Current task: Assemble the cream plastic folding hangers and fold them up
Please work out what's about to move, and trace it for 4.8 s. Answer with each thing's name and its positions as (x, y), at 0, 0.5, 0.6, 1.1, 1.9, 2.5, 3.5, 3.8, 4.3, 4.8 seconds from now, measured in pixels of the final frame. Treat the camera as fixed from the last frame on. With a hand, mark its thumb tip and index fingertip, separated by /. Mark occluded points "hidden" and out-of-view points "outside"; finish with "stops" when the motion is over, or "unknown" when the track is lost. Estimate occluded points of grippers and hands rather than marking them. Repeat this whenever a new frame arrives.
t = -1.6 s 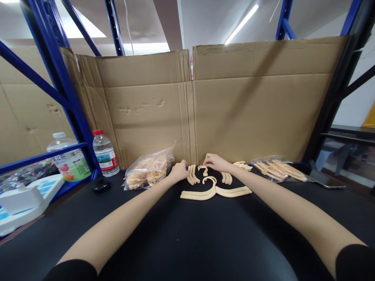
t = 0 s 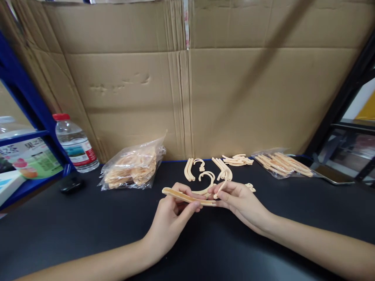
curved cream hanger arm: (189, 199) (191, 204) (192, 205) (194, 209) (189, 203) (188, 197) stops
cream plastic hanger hook: (222, 186) (217, 181) (218, 181) (216, 181) (222, 183) (214, 185) (206, 189) stops
curved cream hanger arm: (220, 167) (220, 167) (220, 167) (220, 167) (220, 167) (220, 167) (225, 168) (232, 163) (213, 181) (214, 182)
left hand: (198, 201)/(193, 200) (201, 207)/(198, 206) (203, 209)/(200, 208) (204, 212)/(205, 210) (206, 209)/(203, 205) (217, 216)/(207, 208) (217, 216)/(211, 214) stops
right hand: (217, 193)/(216, 196) (216, 197)/(213, 202) (215, 199)/(214, 203) (216, 199)/(216, 204) (214, 201)/(215, 203) (211, 207)/(212, 210) (223, 171)/(220, 172) (243, 154)/(236, 155) (234, 184)/(228, 188) (226, 193)/(219, 189)

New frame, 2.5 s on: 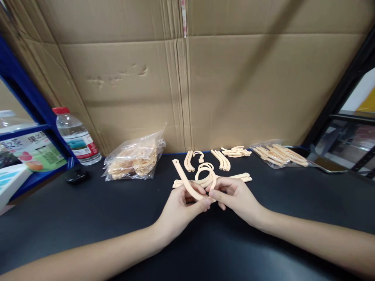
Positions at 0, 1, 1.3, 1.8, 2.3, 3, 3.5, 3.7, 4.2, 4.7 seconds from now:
curved cream hanger arm: (187, 184) (186, 186) (185, 185) (185, 185) (185, 185) (184, 186) (184, 186) (184, 190) (188, 195) (185, 194)
cream plastic hanger hook: (211, 173) (204, 177) (203, 176) (202, 176) (203, 176) (203, 177) (203, 181) (202, 185) (201, 196) (200, 194)
curved cream hanger arm: (219, 158) (223, 159) (229, 153) (210, 169) (212, 170) (212, 173) (213, 169) (214, 165) (226, 179) (223, 178)
left hand: (213, 200)/(205, 194) (214, 200)/(208, 199) (214, 200)/(208, 199) (213, 199)/(208, 197) (214, 200)/(209, 197) (213, 201)/(208, 198) (213, 200)/(208, 198) (212, 200)/(208, 200) (213, 205)/(211, 204) (214, 206)/(212, 204)
right hand: (209, 192)/(209, 195) (221, 162)/(218, 162) (239, 144)/(233, 145) (230, 171)/(225, 175) (223, 180)/(216, 177) (228, 174)/(239, 178) (224, 178)/(222, 184) (219, 189)/(215, 187) (216, 199)/(212, 194) (215, 199)/(212, 196)

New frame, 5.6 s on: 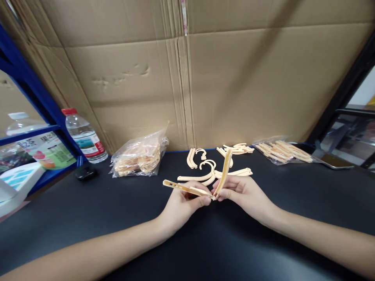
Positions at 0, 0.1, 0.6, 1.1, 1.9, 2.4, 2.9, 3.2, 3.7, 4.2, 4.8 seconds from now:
curved cream hanger arm: (187, 189) (187, 189) (186, 189) (185, 183) (199, 188) (197, 182) stops
cream plastic hanger hook: (200, 190) (200, 190) (201, 189) (206, 176) (217, 167) (212, 163) stops
curved cream hanger arm: (225, 173) (224, 173) (222, 178) (220, 171) (236, 185) (230, 179) stops
left hand: (214, 200)/(212, 198) (214, 201)/(212, 198) (215, 202)/(212, 201) (215, 197)/(209, 196) (189, 187)/(187, 185) (186, 182)/(184, 183) (183, 182)/(184, 180) (183, 184)/(188, 178) stops
right hand: (216, 193)/(213, 190) (216, 195)/(213, 192) (214, 198)/(213, 197) (213, 197)/(214, 192) (246, 179)/(244, 179) (240, 176)/(238, 176) (239, 175)/(235, 174) (241, 176)/(232, 169) (239, 178)/(234, 172) (239, 177)/(233, 172) (242, 176)/(234, 172)

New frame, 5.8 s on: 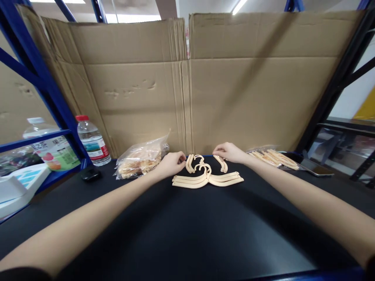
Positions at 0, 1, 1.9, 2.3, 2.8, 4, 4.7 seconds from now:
curved cream hanger arm: (187, 163) (186, 161) (195, 181) (194, 184) (195, 187) (187, 184) (186, 182)
cream plastic hanger hook: (200, 158) (205, 146) (219, 175) (218, 169) (218, 169) (208, 175) (202, 176)
left hand: (185, 162)/(185, 161) (188, 161)/(186, 158) (200, 185)/(199, 183) (199, 188)/(199, 186) (200, 191)/(202, 189) (212, 198)/(211, 196) (210, 195)/(205, 195)
right hand: (214, 154)/(214, 158) (202, 146)/(203, 150) (215, 180)/(213, 184) (215, 181)/(215, 186) (212, 182)/(216, 187) (211, 187)/(211, 186) (220, 165)/(218, 167)

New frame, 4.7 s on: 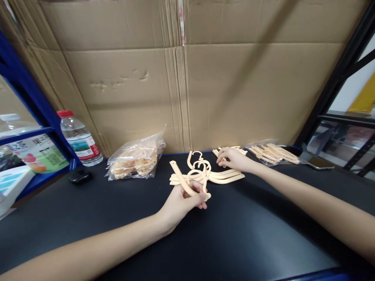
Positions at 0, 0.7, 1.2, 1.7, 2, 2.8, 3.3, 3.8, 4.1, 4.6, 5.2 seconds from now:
curved cream hanger arm: (184, 183) (181, 188) (183, 188) (182, 189) (182, 190) (181, 190) (182, 191) (180, 190) (179, 190) (177, 172) (189, 189)
cream plastic hanger hook: (202, 175) (221, 176) (216, 178) (207, 181) (205, 187) (204, 188) (204, 188) (206, 182) (207, 173) (197, 151) (206, 166)
curved cream hanger arm: (220, 158) (216, 156) (220, 150) (223, 167) (221, 171) (227, 171) (225, 173) (224, 173) (223, 169) (227, 169) (226, 187)
left hand: (211, 195)/(206, 195) (211, 194)/(209, 190) (214, 198)/(211, 197) (211, 195)/(207, 193) (213, 199)/(211, 197) (212, 200)/(211, 199) (213, 201)/(212, 200) (211, 196)/(208, 194) (210, 191)/(208, 191) (189, 173)/(184, 173) (182, 188)/(182, 187)
right hand: (220, 162)/(218, 164) (230, 162)/(225, 164) (229, 167)/(229, 167) (216, 189)/(213, 184) (214, 191)/(212, 188) (215, 191)/(213, 187) (215, 195)/(214, 192) (215, 196)/(214, 193) (213, 196)/(215, 190) (236, 169)/(237, 164) (240, 183)/(243, 179)

